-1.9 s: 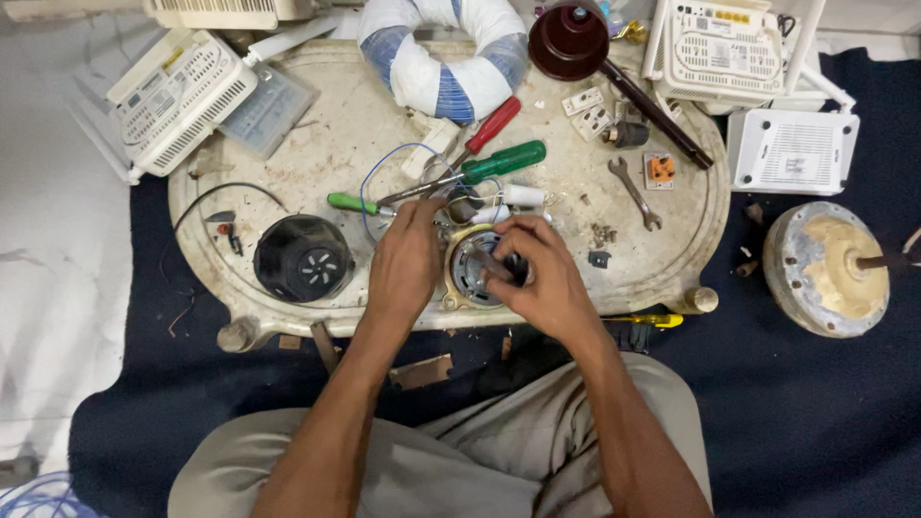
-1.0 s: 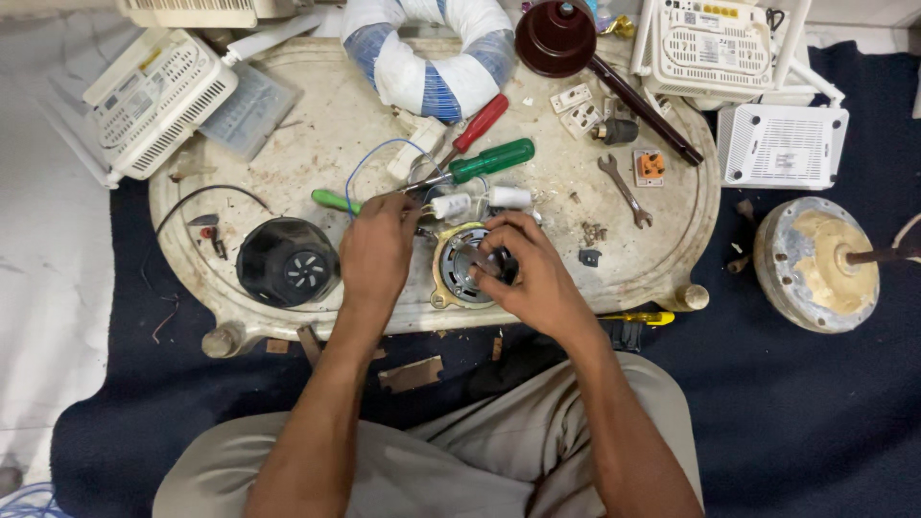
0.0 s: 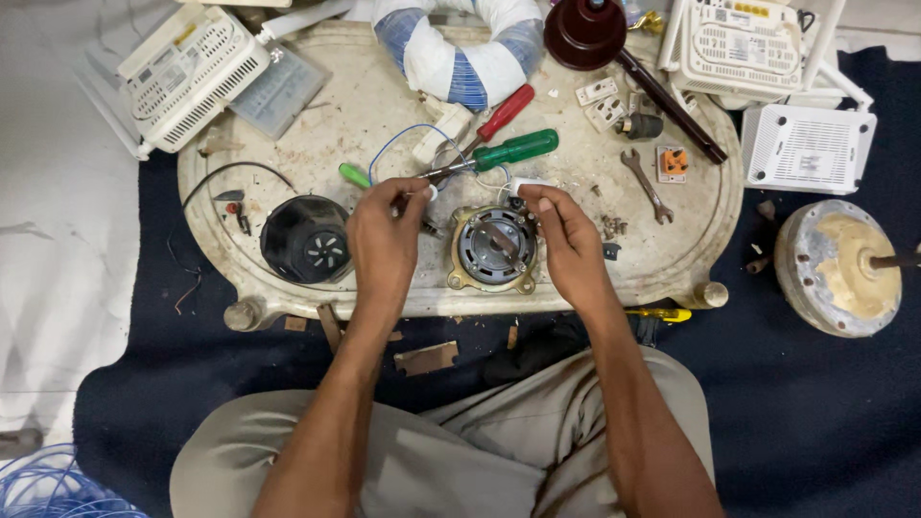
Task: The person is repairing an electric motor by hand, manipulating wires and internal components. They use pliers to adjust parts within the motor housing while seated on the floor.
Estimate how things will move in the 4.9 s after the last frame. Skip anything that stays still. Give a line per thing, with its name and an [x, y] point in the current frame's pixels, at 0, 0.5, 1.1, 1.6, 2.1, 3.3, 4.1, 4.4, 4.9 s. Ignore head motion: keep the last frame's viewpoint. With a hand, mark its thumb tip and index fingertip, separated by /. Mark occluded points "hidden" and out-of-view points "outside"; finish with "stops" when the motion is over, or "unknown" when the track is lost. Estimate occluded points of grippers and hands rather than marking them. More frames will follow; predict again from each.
white capacitor with yellow wires: [429, 191] [436, 182] [438, 173] [454, 196] [469, 204] [491, 219] [501, 252] [506, 257] [503, 260]
left hand: [424, 189]/[416, 183] [431, 184]/[426, 172] [432, 177]/[429, 167] [431, 195]/[422, 183] [446, 198]/[444, 186] [477, 205]/[466, 190] [482, 226]/[479, 207] [471, 234]/[469, 221] [469, 237]/[466, 225]
right hand: [541, 204]/[525, 191] [536, 204]/[519, 197] [504, 252]/[510, 226] [501, 261]/[503, 237] [518, 218]/[505, 225] [489, 248]/[494, 206] [497, 265]/[511, 243] [497, 271]/[515, 247] [492, 273]/[514, 246]

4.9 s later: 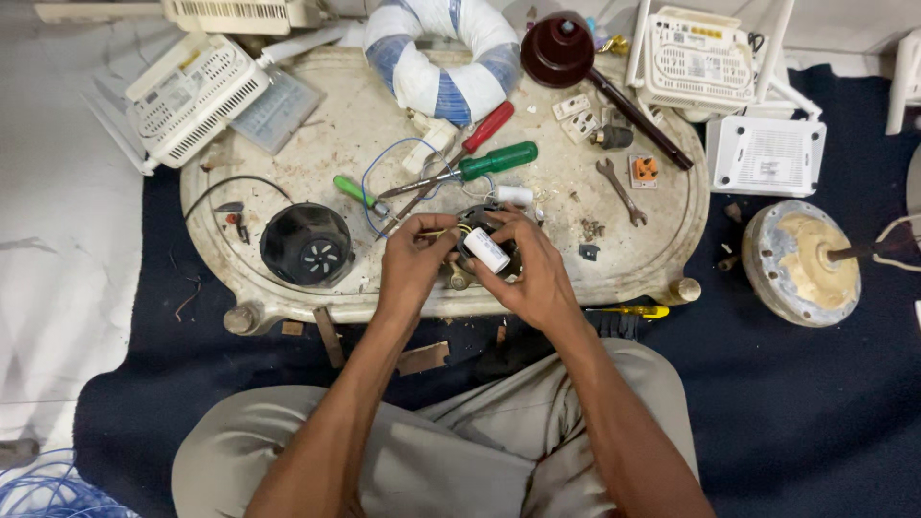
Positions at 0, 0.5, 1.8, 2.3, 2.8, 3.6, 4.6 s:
white capacitor with yellow wires: [486, 250] [498, 256] [498, 248] [484, 247] [404, 244] stops
left hand: [456, 233]/[454, 223] [451, 265]/[441, 234] [473, 271]/[461, 239] [499, 274]/[455, 226] [421, 259]/[384, 227] [476, 261]/[467, 249] [475, 255]/[464, 253]
right hand: [477, 263]/[496, 237] [488, 267]/[506, 246] [502, 246]/[509, 219] [508, 226]/[497, 219] [503, 228]/[502, 215] [507, 224]/[500, 219] [507, 217]/[511, 205]

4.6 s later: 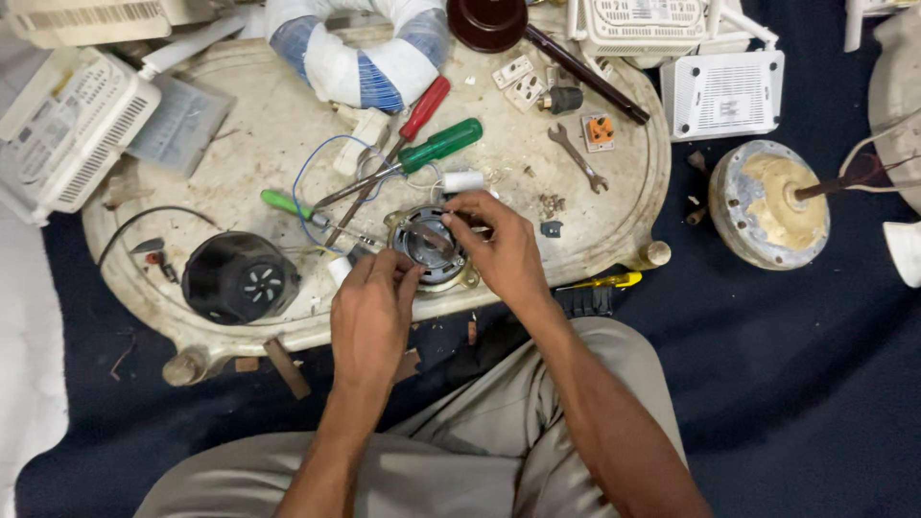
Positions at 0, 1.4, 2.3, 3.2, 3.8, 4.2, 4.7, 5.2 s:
left hand: [419, 269]/[406, 268] [414, 263]/[391, 267] [411, 270]/[408, 268] [403, 266]/[400, 260] [400, 265]/[398, 258] [404, 263]/[397, 259] [409, 268]/[398, 260] [409, 273]/[397, 263]
right hand: [448, 220]/[451, 206] [455, 224]/[464, 211] [477, 218]/[480, 192] [556, 233]/[569, 188] [546, 237]/[556, 209] [566, 196]/[570, 185] [528, 218]/[509, 189] [532, 196]/[520, 165]

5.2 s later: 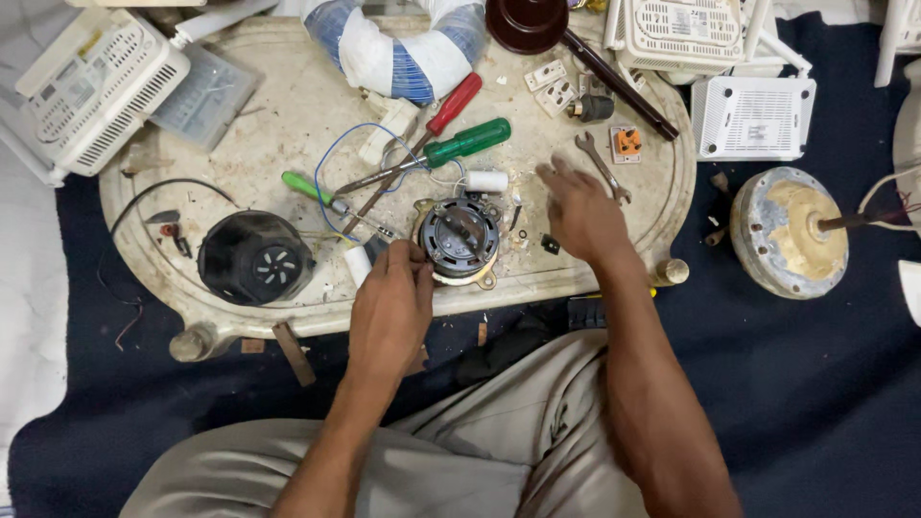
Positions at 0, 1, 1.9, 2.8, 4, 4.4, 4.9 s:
round metal electric motor: [458, 239] [452, 240] [436, 194] [428, 266] stops
white capacitor with blue wire: [486, 181] [486, 181] [486, 181] [486, 181] [507, 170] stops
left hand: [427, 267]/[415, 256] [416, 271]/[410, 267] [373, 231]/[385, 214] [373, 291]/[375, 277] [377, 276]/[376, 263] [383, 275]/[374, 262] [381, 282]/[378, 273]
right hand: [552, 200]/[542, 168] [494, 217]/[503, 205] [497, 178]/[490, 167] [508, 204]/[505, 163] [480, 218]/[485, 193] [509, 203]/[508, 189] [501, 208]/[503, 195]

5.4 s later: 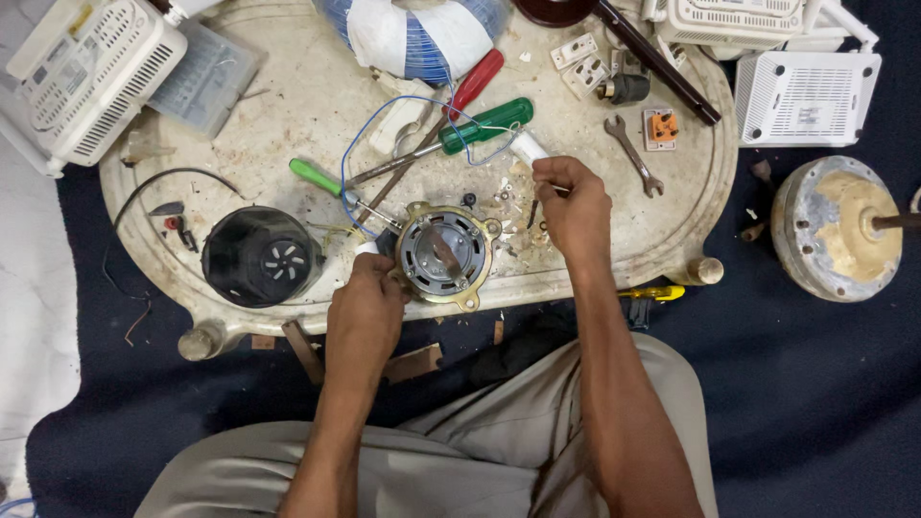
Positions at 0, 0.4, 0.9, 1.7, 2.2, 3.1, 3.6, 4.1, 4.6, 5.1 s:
long thin bolt: [532, 213] hidden hidden [556, 171] [524, 178] hidden hidden hidden hidden hidden
left hand: [388, 276]/[386, 266] [394, 276]/[386, 263] [386, 270]/[396, 257] [389, 269]/[397, 253] [387, 262]/[396, 247] [390, 258]/[399, 244] [389, 258]/[401, 242] [389, 259]/[402, 243] [389, 257]/[397, 245] [388, 257]/[395, 247]
right hand: [541, 186]/[540, 167] [511, 197]/[513, 180] [532, 166]/[520, 146] [541, 174]/[543, 158] [501, 181]/[508, 154] [477, 196]/[475, 196] [476, 195]/[476, 203] [477, 199]/[469, 199] [481, 202]/[472, 200] [488, 205]/[474, 195]

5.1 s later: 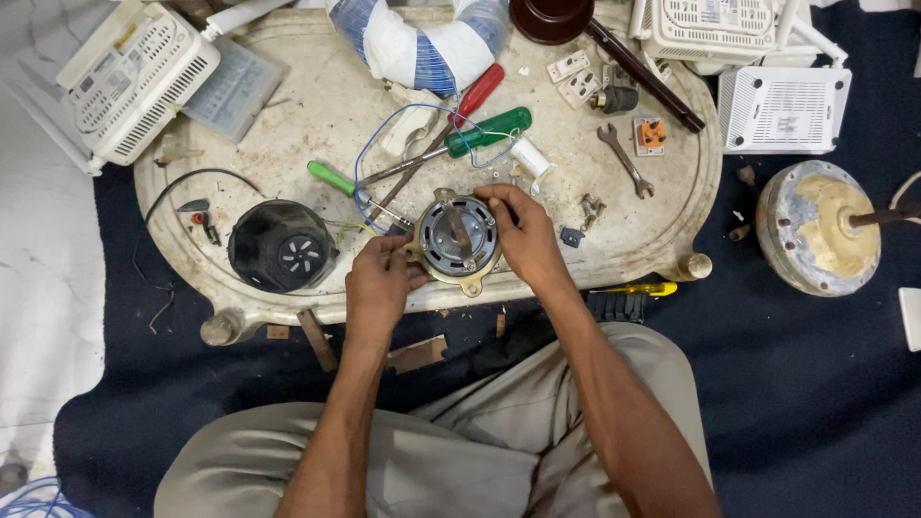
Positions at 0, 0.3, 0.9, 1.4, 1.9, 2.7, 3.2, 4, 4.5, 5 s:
grey sandpaper piece: [396, 230] [396, 230] [396, 230] [396, 230] [395, 235] [385, 211] [449, 221] [441, 203] [591, 96] [591, 96]
left hand: [400, 250]/[406, 243] [407, 243]/[416, 236] [412, 245]/[412, 238] [386, 241]/[390, 229] [393, 246]/[381, 241] [383, 214]/[377, 202] [407, 227]/[413, 205] [403, 224]/[403, 208] [369, 233]/[374, 223] [400, 267]/[375, 227]
right hand: [492, 202]/[479, 194] [505, 203]/[486, 192] [451, 241]/[466, 188] [461, 234]/[469, 187] [461, 231]/[470, 184] [454, 234]/[461, 174] [484, 224]/[483, 201] [490, 212]/[481, 197] [603, 154]/[640, 130] [497, 201]/[500, 168]

